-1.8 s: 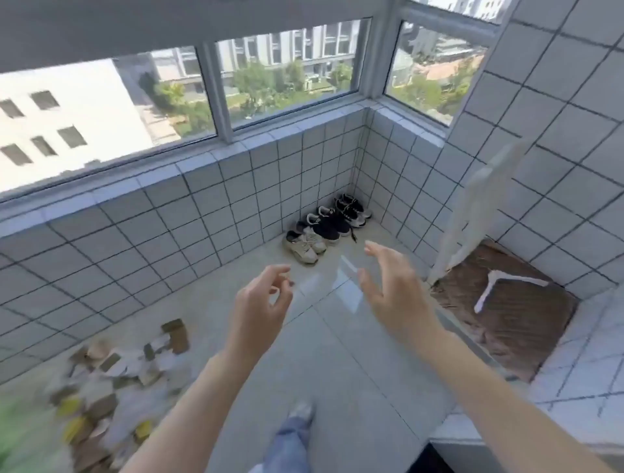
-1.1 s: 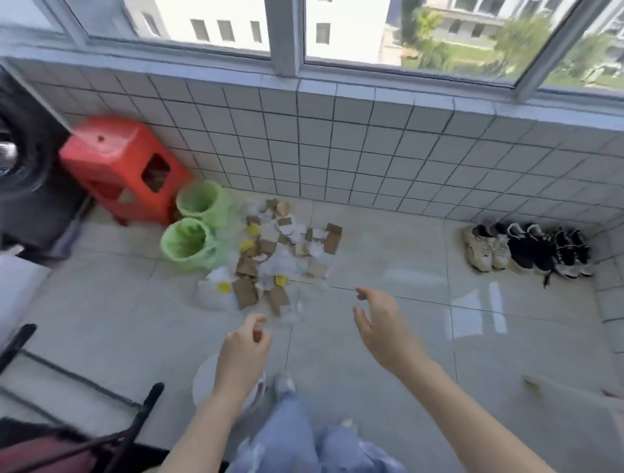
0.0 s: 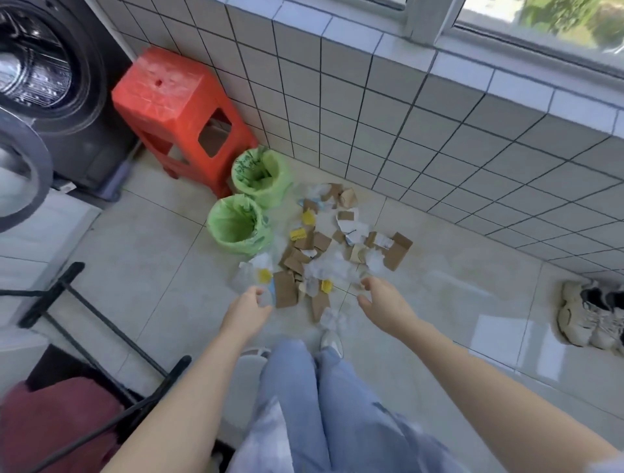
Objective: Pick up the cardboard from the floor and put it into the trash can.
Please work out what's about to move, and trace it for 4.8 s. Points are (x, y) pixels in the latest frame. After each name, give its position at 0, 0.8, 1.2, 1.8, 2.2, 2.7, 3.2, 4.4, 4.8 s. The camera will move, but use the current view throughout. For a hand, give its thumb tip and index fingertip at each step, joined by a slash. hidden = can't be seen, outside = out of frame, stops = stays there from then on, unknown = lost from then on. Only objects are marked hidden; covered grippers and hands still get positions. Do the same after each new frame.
folded cardboard piece with flap: (285, 289) (285, 289) (285, 289) (287, 296) (283, 295) (286, 286) (295, 269) (301, 268) (294, 260)
long rectangular cardboard piece: (320, 304) (320, 304) (320, 304) (320, 304) (317, 304) (316, 302) (330, 286) (324, 247) (323, 248)
left hand: (267, 306)/(259, 293) (277, 258)/(278, 253) (283, 270)/(291, 269) (277, 289)/(293, 282) (280, 286)/(286, 280) (283, 284)/(280, 278) (296, 270)/(292, 264) (301, 265)/(299, 257) (294, 260)/(291, 258)
right hand: (360, 295)/(365, 282) (334, 264)/(339, 261) (324, 287)/(330, 284) (313, 293)/(329, 278) (309, 291)/(330, 273) (311, 289)/(339, 282) (335, 279)/(340, 276) (319, 238)/(326, 238) (319, 239)/(325, 238)

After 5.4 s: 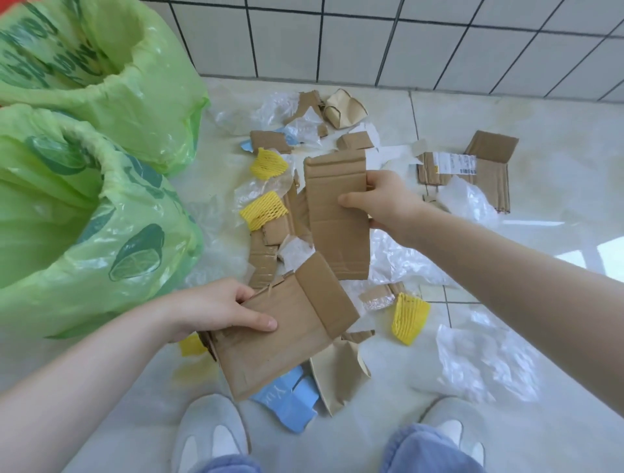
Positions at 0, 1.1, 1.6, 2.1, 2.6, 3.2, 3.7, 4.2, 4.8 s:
folded cardboard piece with flap: (281, 325) outside outside outside (5, 231) stops
long rectangular cardboard piece: (338, 215) (152, 122) outside (30, 189) (63, 210) stops
narrow cardboard strip with scraps: (261, 261) (261, 261) (261, 261) (261, 261) (261, 261) (261, 261) (266, 285) (256, 249) (264, 240)
left hand: (280, 326)/(271, 326) outside outside outside outside (265, 282)/(273, 267) (277, 263)/(262, 244) (265, 260)/(247, 238) (271, 260)/(265, 252)
right hand: (340, 198)/(338, 188) (132, 47)/(109, 43) outside (18, 184)/(20, 144) (80, 145)/(74, 135) (326, 246)/(318, 237) (307, 220)/(312, 214) (299, 224)/(302, 227) (282, 221)/(299, 229)

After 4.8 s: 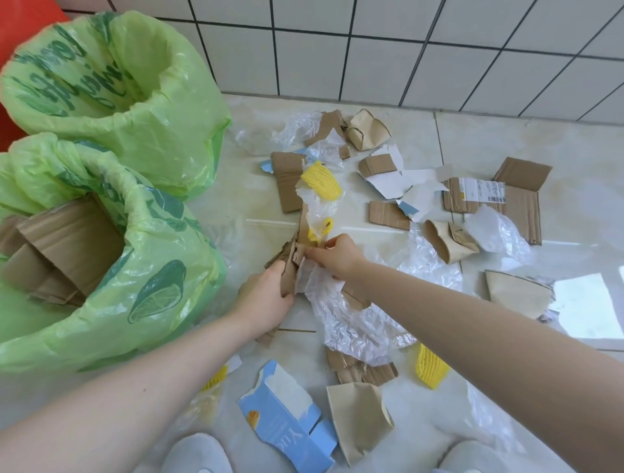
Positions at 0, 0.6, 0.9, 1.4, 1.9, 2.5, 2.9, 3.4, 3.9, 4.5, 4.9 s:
narrow cardboard strip with scraps: (285, 271) (293, 261) (280, 244) (303, 239) (328, 237) (312, 225) (294, 217) (279, 218) (265, 248) stops
creased brown cardboard pieces: (305, 237) (318, 216) (359, 231) (407, 250) (375, 228) (365, 223) (366, 231) (371, 217) (344, 227) (331, 243) (328, 244)
left hand: (291, 291)/(285, 284) (284, 283)/(291, 277) (278, 267)/(279, 252) (310, 265)/(303, 257) (326, 271)/(300, 244) (301, 263)/(295, 234) (298, 257)/(285, 231) (291, 259)/(267, 229) (296, 271)/(265, 257) (304, 271)/(275, 258) (302, 271)/(277, 254)
right hand: (303, 249)/(320, 258) (305, 233)/(328, 242) (351, 241)/(380, 231) (427, 255)/(430, 253) (392, 228)/(388, 223) (376, 223)/(381, 211) (381, 230)/(384, 219) (382, 220)/(387, 209) (361, 232)/(359, 227) (339, 252)/(344, 242) (335, 253)/(338, 247)

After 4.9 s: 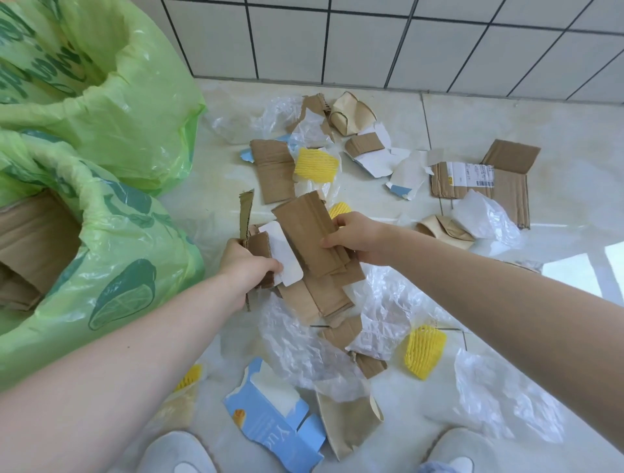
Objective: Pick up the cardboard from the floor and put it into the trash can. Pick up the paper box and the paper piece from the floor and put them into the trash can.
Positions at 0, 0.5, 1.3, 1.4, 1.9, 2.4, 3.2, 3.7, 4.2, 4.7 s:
narrow cardboard strip with scraps: (247, 242) (258, 243) (227, 196) (210, 192) outside outside hidden hidden hidden hidden
creased brown cardboard pieces: (312, 235) (309, 242) (313, 196) (311, 183) (163, 103) (29, 102) (45, 236) stops
left hand: (285, 265)/(259, 248) (283, 280)/(265, 256) (268, 227)/(248, 199) (262, 217)/(240, 187) outside outside (13, 258)/outside (126, 216)/(130, 186) (263, 215)/(267, 206) (275, 165)/(280, 135)
right hand: (320, 245)/(322, 238) (314, 254)/(318, 244) (321, 199)/(334, 182) (317, 190)/(330, 169) (164, 116)/(152, 78) outside (40, 191)/(35, 137) (237, 208)/(229, 196) (348, 187)/(338, 184) (369, 149)/(362, 133)

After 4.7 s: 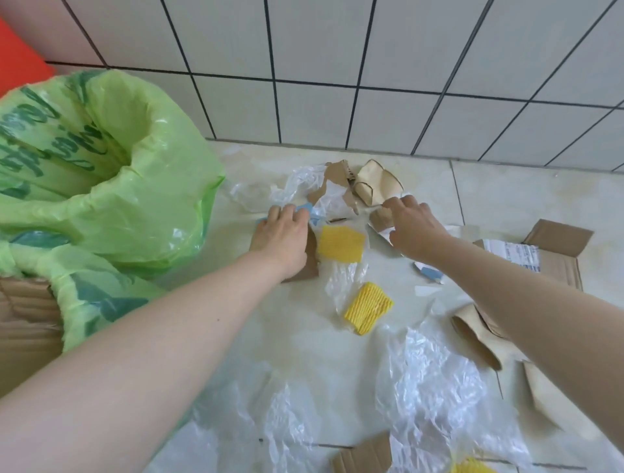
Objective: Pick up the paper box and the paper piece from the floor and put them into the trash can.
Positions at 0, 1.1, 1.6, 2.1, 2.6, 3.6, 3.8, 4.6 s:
corrugated cardboard piece with blue scrap: (300, 254) (286, 294) (294, 286) (287, 285) (288, 287) outside outside outside
torn white paperboard with small cardboard piece: (385, 222) (398, 239) (392, 241) (391, 232) (401, 228) (426, 298) (425, 297) (399, 414)
left hand: (294, 244)/(301, 211) (279, 256)/(278, 259) (294, 259)/(291, 249) (286, 257)/(290, 250) (275, 257)/(279, 246) (302, 471)/(309, 438) outside/(300, 449) outside
right hand: (397, 229)/(389, 208) (416, 242)/(410, 235) (398, 232)/(398, 214) (371, 259)/(408, 196) (393, 229)/(415, 222) (424, 297)/(439, 295) (422, 296)/(437, 295) (397, 439)/(396, 423)

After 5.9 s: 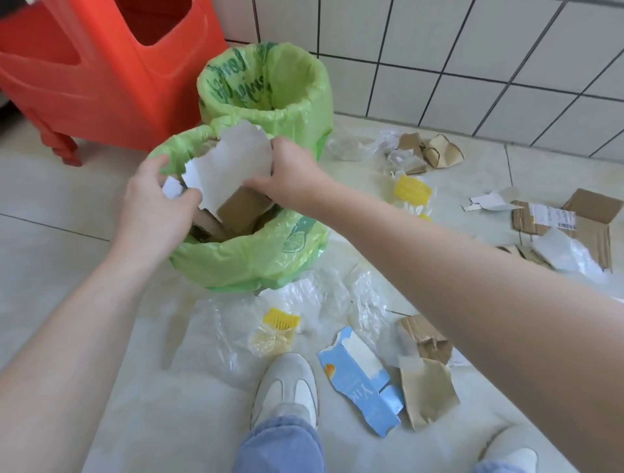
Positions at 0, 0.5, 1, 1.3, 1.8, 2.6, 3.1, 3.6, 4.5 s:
corrugated cardboard piece with blue scrap: (203, 222) (221, 193) (210, 204) (210, 204) (210, 204) (210, 204) (210, 204) hidden hidden
torn white paperboard with small cardboard piece: (232, 176) (247, 210) (246, 204) stops
flattened blue paper box: (360, 380) (360, 380) (360, 380) (360, 380) (360, 380) (353, 399) (372, 373) (418, 329) (388, 302)
crumpled tan paper piece: (427, 391) (427, 391) (427, 391) (427, 391) (427, 391) (433, 416) (466, 387) (459, 379) (463, 345)
crumpled cardboard scrap: (426, 338) (426, 338) (426, 338) (426, 338) (426, 338) (426, 338) (426, 338) (426, 338) (450, 302)
left hand: (196, 187)/(172, 154) (216, 208)/(213, 189) (337, 245)/(348, 229) (361, 339)/(372, 329) (356, 372)/(381, 358) (344, 397)/(370, 362) (383, 386)/(386, 365) (451, 319)/(442, 316) (432, 304)/(418, 305)
right hand: (250, 174)/(267, 161) (265, 186)/(259, 179) (364, 251)/(353, 238) (396, 345)/(388, 325) (423, 393)/(416, 329) (436, 407)/(438, 396) (469, 385)/(466, 382) (461, 371)/(462, 370) (468, 341)/(466, 343)

